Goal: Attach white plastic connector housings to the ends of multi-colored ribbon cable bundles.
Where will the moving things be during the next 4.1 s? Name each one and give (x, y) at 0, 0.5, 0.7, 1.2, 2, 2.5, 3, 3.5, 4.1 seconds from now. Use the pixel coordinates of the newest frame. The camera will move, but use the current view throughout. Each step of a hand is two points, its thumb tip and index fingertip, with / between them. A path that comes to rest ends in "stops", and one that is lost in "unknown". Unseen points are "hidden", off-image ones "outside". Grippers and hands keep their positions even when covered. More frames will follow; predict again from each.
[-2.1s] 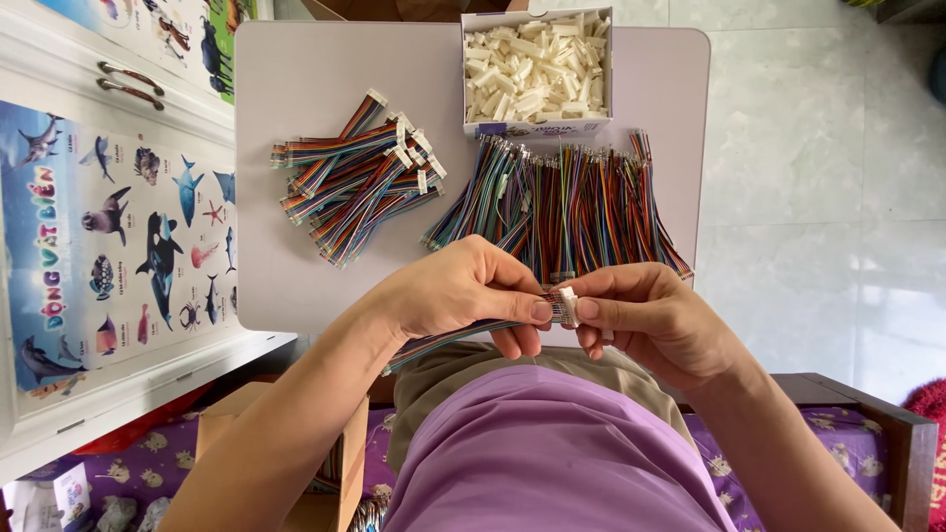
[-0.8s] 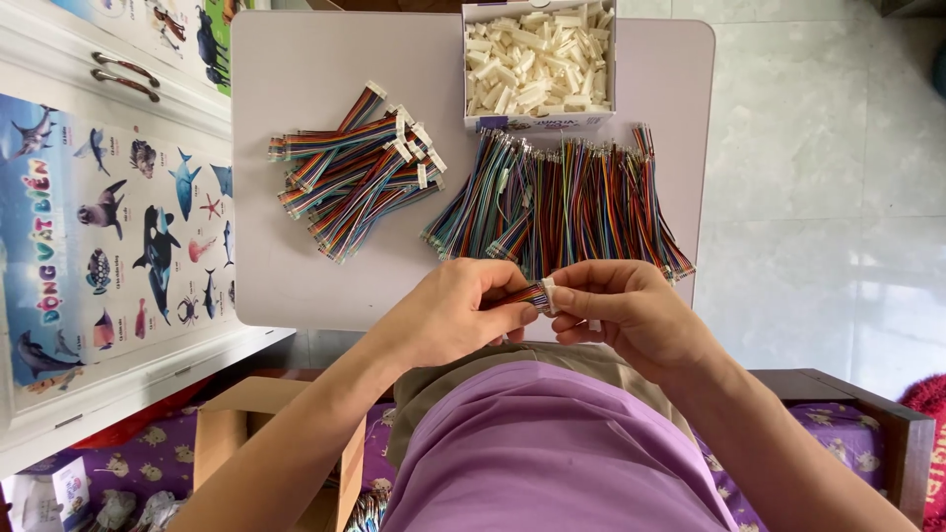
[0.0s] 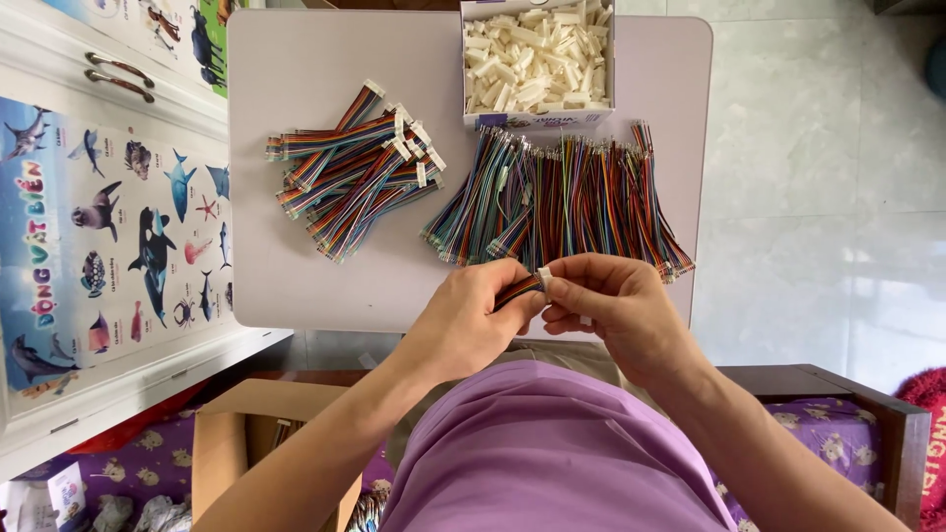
multi-colored ribbon cable: (513, 291) (507, 299) (506, 293) (405, 249) (317, 172) stops
white connector housing: (545, 281) (539, 297) (539, 286) (468, 213) (351, 117) stops
multi-colored ribbon cable: hidden hidden hidden hidden (576, 221) (568, 208) (528, 241) (533, 317) (521, 314)
left hand: (540, 297)/(534, 297) (527, 300)/(522, 315) (528, 298)/(516, 310) (456, 226)/(457, 228) (570, 272)/(543, 275) (565, 295)/(580, 290) (524, 203)/(544, 206) (577, 276)/(586, 281) (561, 269)/(569, 278)
right hand: (559, 281)/(545, 277) (544, 300)/(537, 294) (550, 283)/(539, 280) (551, 262)/(541, 254) (593, 245)/(582, 257) (577, 291)/(561, 304) (544, 325)/(532, 338) (603, 205)/(563, 238) (590, 214)/(557, 239)

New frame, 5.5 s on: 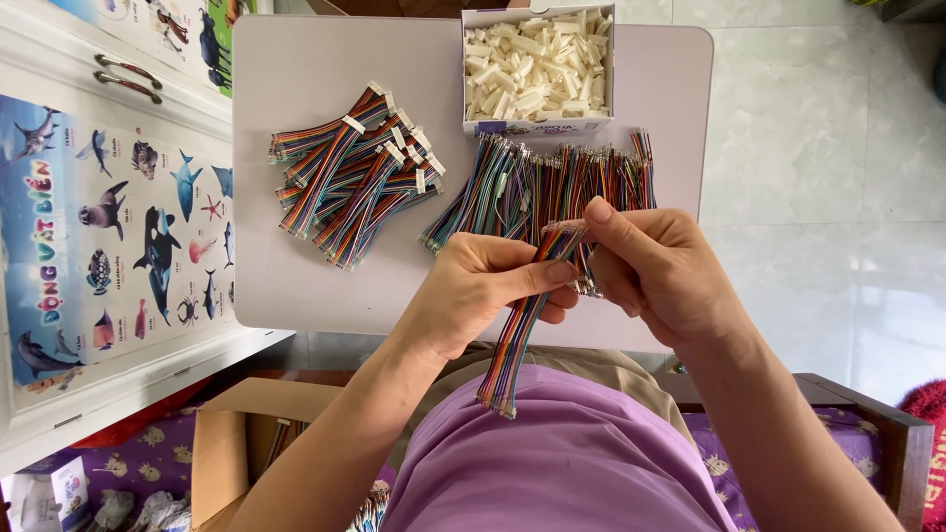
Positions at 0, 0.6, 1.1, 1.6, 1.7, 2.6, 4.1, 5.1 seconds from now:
multi-colored ribbon cable: (520, 319) (522, 310) (520, 323) (521, 321) (520, 321) (529, 319) (491, 314) (472, 334)
white connector housing: hidden hidden hidden hidden hidden hidden (570, 265) (569, 295)
left hand: (561, 268)/(568, 277) (552, 258)/(566, 266) (558, 266)/(569, 275) (556, 265)/(568, 273) (554, 266)/(566, 273) (564, 286)/(555, 305) (530, 280)/(545, 281) (542, 316)/(543, 330)
right hand: (605, 205)/(583, 258) (609, 205)/(597, 251) (579, 208)/(540, 236) (573, 201)/(537, 235) (573, 205)/(537, 243) (568, 222)/(544, 246) (579, 268)/(565, 213) (584, 285)/(561, 278)

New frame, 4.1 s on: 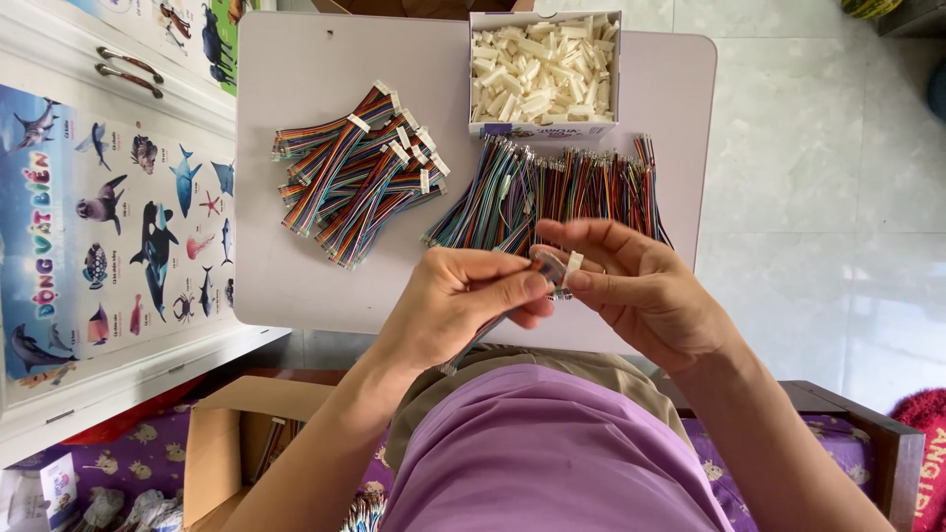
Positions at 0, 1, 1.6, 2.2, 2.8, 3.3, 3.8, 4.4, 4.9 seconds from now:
multi-colored ribbon cable: (495, 315) (476, 335) (467, 330) (464, 325) (452, 340) (463, 327) (498, 294) (502, 284) (494, 279)
white connector housing: (573, 267) (572, 298) (570, 297) (567, 291) (554, 304) (553, 294) (552, 284) (532, 279) (528, 266)
left hand: (535, 282)/(550, 283) (546, 318)/(546, 332) (547, 312)/(539, 328) (542, 300)/(539, 316) (543, 312)/(535, 327) (543, 296)/(535, 319) (532, 289)/(523, 310) (522, 289)/(512, 310) (515, 283)/(495, 293)
right hand: (583, 271)/(569, 216) (588, 288)/(564, 281) (590, 287)/(561, 277) (582, 291)/(566, 275) (561, 302)/(551, 296) (556, 296)/(547, 294) (554, 291)/(546, 285) (543, 281)/(533, 275) (542, 269)/(531, 264)

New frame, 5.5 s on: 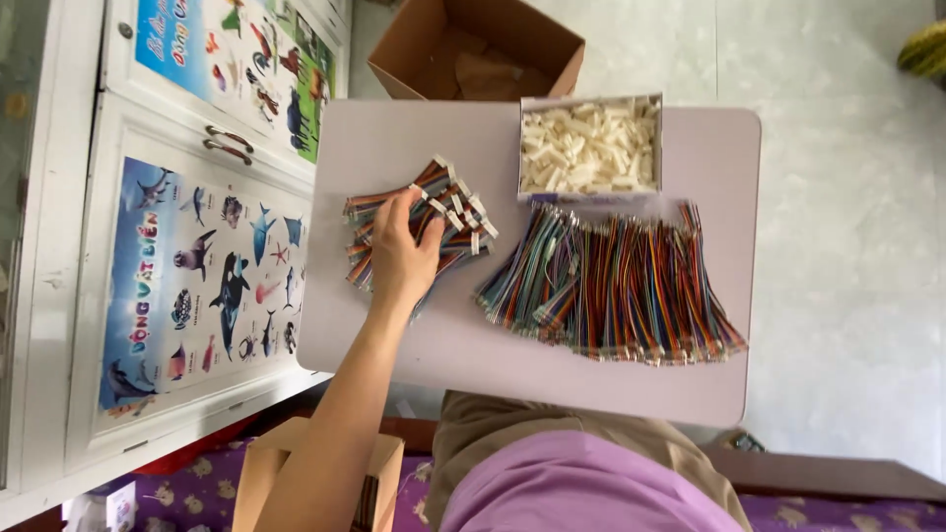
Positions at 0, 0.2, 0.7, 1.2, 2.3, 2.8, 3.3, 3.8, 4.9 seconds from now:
multi-colored ribbon cable: hidden hidden hidden hidden hidden hidden (611, 301) (606, 340) (578, 302)
handful of white connector housings: hidden hidden hidden hidden (636, 148) (650, 332) (653, 372) (656, 419) (650, 379)
left hand: (438, 224)/(421, 199) (466, 227)/(448, 199) (511, 238)/(503, 221) (498, 271)/(494, 258) (607, 353)/(608, 335) (541, 321)/(538, 320) (572, 360)/(544, 329) (529, 301)/(566, 318) (594, 318)/(607, 316)

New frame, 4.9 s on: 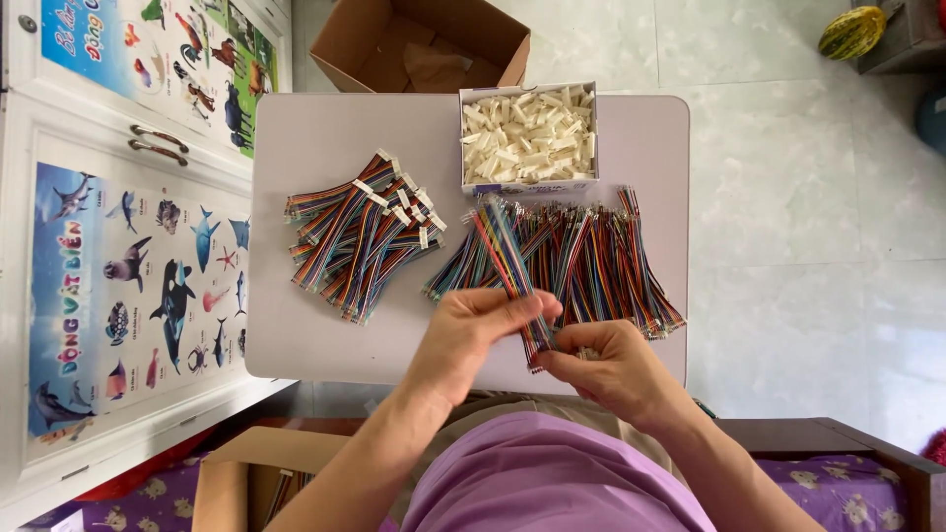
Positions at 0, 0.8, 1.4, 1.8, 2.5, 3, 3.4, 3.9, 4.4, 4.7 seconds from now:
multi-colored ribbon cable: (514, 284) (512, 368) (483, 351) (483, 378) (460, 374) (458, 372) (460, 377) (457, 380) (510, 338) (512, 341)
handful of white connector housings: (585, 353) (575, 333) (586, 312) (584, 330) (617, 360) (617, 357) (614, 352) (611, 351) (592, 339) (590, 340)
white connector housing: hidden hidden hidden (550, 313) (553, 341) (551, 338) (548, 338) (547, 339) (535, 334) (532, 339)
left hand: (527, 298)/(541, 295) (548, 320)/(561, 322) (522, 297)/(536, 301) (529, 339)/(542, 344) (531, 347)/(532, 364) (535, 347)/(534, 361) (536, 355)/(533, 364) (537, 356)/(534, 366) (533, 343)/(533, 355) (524, 351)/(522, 368)
right hand: (543, 358)/(539, 371) (559, 272)/(528, 295) (582, 265)/(531, 263) (561, 307)/(548, 313) (572, 332)/(549, 329) (569, 331)/(549, 326) (562, 334)/(548, 329) (559, 334)/(547, 329) (545, 337)/(537, 329) (541, 342)/(531, 335)

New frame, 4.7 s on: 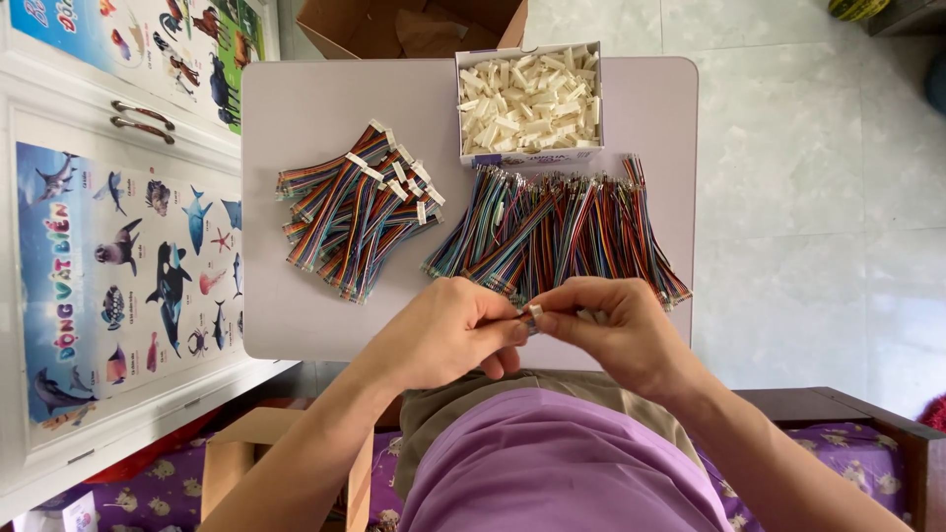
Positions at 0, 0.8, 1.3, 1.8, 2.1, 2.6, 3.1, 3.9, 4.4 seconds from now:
multi-colored ribbon cable: (514, 318) (394, 258) (364, 227) stops
handful of white connector housings: (594, 315) (605, 308) (555, 330) (567, 346) (575, 357) (585, 313) hidden hidden (604, 317)
white connector housing: (535, 315) (451, 218) (402, 176) stops
multi-colored ribbon cable: hidden (512, 242) (519, 249) (515, 259) (506, 298) (519, 357) (517, 362) (503, 365) (487, 372)
left hand: (526, 328)/(525, 345) (436, 244)/(437, 250) (489, 293)/(482, 285) (532, 325)/(548, 313) (497, 258)/(517, 257) (560, 302)/(574, 305) (553, 300)/(566, 308) (543, 292)/(563, 305) (534, 328)/(547, 335)
right hand: (543, 318)/(533, 311) (580, 259)/(560, 270) (531, 282)/(514, 309) (540, 343)/(549, 363) (538, 379)/(551, 393) (563, 255)/(539, 277) (566, 262)/(533, 275) (561, 266)/(532, 274) (579, 285)/(560, 281)

